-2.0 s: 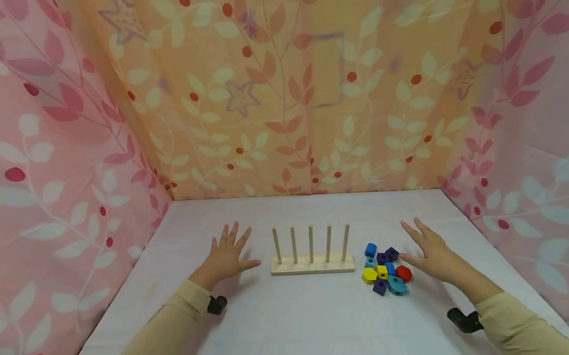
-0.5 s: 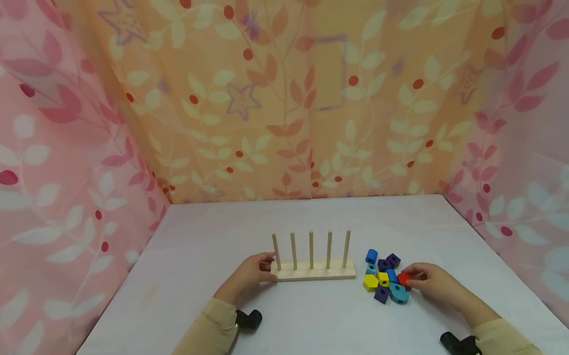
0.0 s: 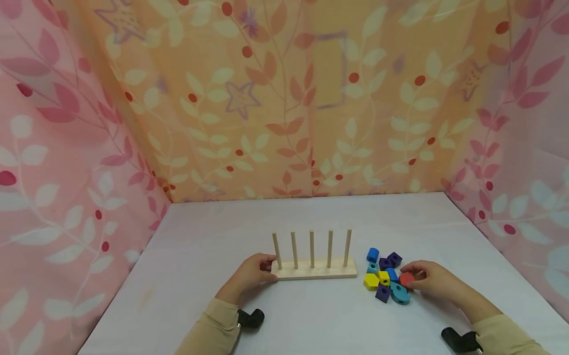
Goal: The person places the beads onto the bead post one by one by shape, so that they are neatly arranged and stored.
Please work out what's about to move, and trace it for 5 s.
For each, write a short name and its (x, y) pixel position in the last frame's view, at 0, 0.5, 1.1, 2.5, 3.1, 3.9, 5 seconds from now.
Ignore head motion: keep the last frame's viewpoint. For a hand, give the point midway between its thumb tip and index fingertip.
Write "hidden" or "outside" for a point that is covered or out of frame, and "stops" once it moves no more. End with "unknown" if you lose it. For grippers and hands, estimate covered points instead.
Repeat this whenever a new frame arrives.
red hexagonal bead: (406, 280) (407, 277) (393, 249) (305, 220) (277, 221) (273, 231) (277, 250)
right hand: (404, 281) (403, 281) (388, 252) (304, 225) (275, 224) (272, 229) (278, 251)

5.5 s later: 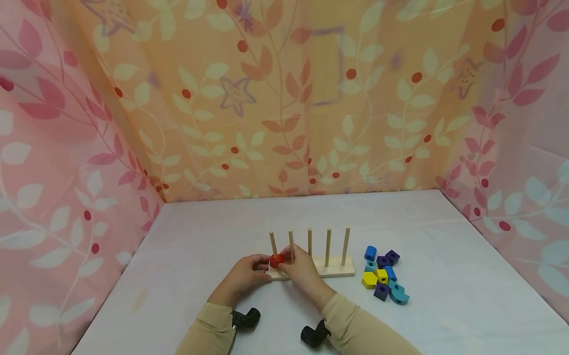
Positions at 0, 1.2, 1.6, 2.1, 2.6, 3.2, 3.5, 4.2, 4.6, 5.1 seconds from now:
yellow hexagonal bead: (382, 276) (382, 276) (382, 276) (382, 276) (382, 276) (381, 272) (380, 270) (382, 262) (374, 254) (369, 232)
right hand: (279, 262) (284, 258) (295, 258) (333, 261) (375, 268) (378, 275) (377, 274) (381, 264) (374, 253) (369, 229)

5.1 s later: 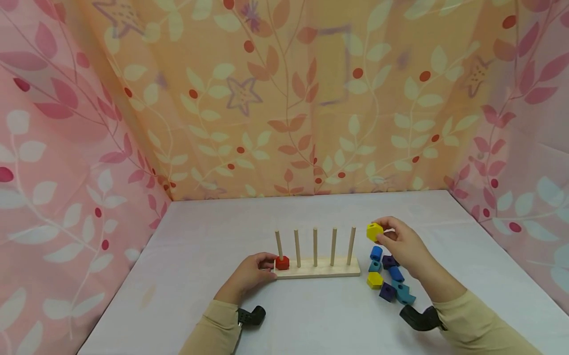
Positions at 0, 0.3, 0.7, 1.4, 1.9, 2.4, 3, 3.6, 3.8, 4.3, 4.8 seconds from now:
yellow hexagonal bead: (374, 232) (365, 217) (338, 212) (288, 220) (277, 222) (278, 226) (278, 236) (280, 252) stops
right hand: (375, 229) (363, 214) (338, 212) (287, 221) (276, 223) (277, 227) (283, 231) (281, 252) (281, 254) (282, 257) (284, 253)

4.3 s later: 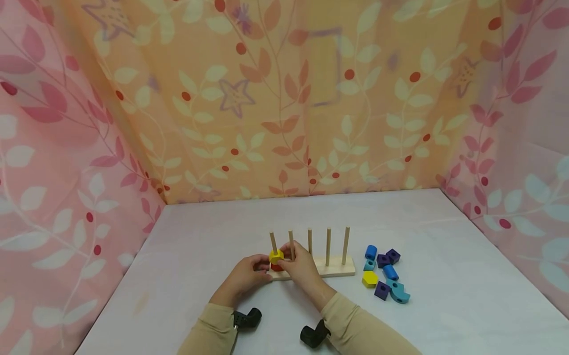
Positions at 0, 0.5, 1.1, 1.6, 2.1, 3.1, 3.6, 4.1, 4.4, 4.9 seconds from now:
yellow hexagonal bead: (370, 279) (370, 279) (370, 279) (370, 279) (370, 279) (368, 279) (364, 280) (363, 282) (363, 283) (364, 258)
right hand: (278, 258) (279, 254) (290, 257) (325, 265) (375, 265) (372, 283) (368, 282) (364, 285) (363, 288) (361, 265)

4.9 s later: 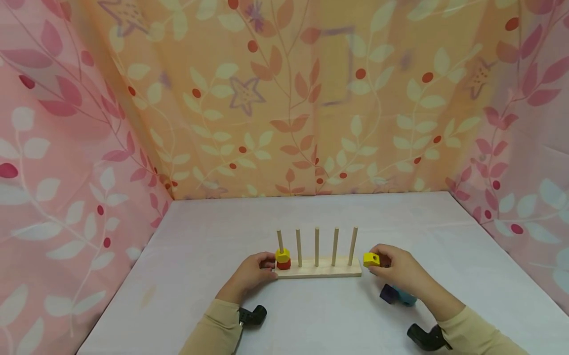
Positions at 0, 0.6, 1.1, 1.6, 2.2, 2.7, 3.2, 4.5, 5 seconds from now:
yellow hexagonal bead: (372, 259) (343, 233) (300, 221) (280, 220) (277, 226) (278, 228) (280, 239) (282, 248) (282, 248)
right hand: (368, 266) (341, 241) (298, 226) (278, 223) (275, 227) (278, 228) (281, 237) (284, 239) (295, 242)

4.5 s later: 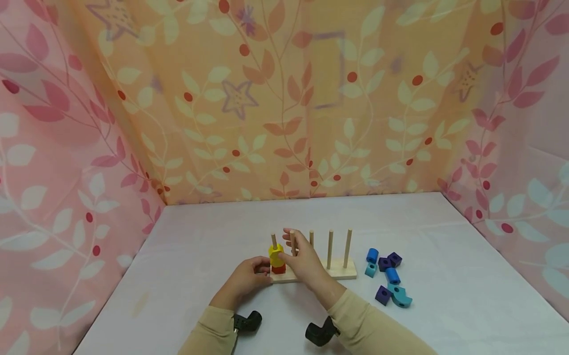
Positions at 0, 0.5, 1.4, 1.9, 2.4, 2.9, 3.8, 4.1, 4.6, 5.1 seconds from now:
purple cube bead: (383, 295) (383, 295) (383, 295) (383, 295) (384, 295) (380, 292) (359, 224) (337, 221) (301, 224) (293, 226)
right hand: (278, 242) (290, 245) (349, 255) (378, 279) (382, 296) (380, 295) (360, 226) (338, 223) (301, 227) (293, 226)

